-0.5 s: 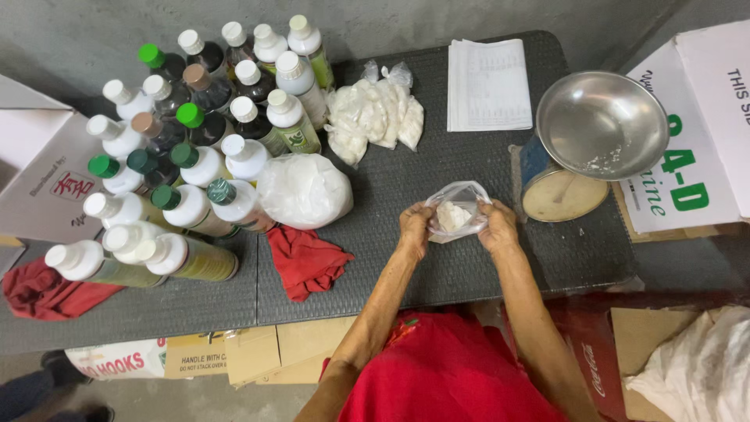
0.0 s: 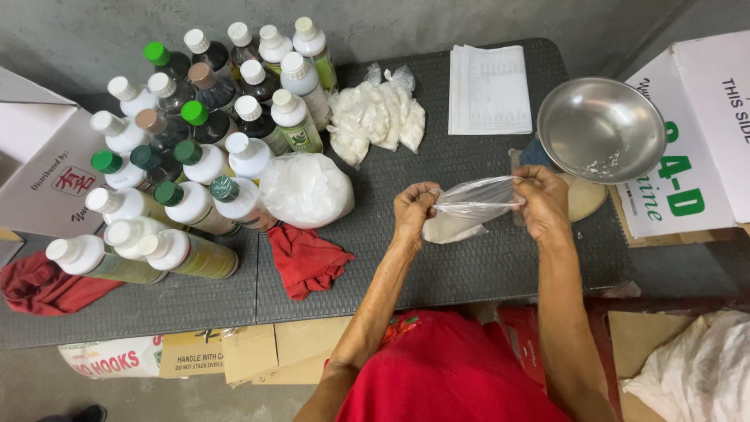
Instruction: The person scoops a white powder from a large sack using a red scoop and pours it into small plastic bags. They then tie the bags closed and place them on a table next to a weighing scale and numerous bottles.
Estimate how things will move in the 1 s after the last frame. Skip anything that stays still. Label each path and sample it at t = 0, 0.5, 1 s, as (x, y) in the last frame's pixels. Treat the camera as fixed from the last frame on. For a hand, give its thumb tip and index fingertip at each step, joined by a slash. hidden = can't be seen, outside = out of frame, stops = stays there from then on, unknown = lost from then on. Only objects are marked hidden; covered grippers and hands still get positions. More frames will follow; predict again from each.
left hand: (436, 190)/(438, 187) (439, 191)/(443, 188) (460, 204)/(466, 196)
right hand: (514, 178)/(515, 172) (478, 247)/(502, 203) (441, 227)/(455, 196)

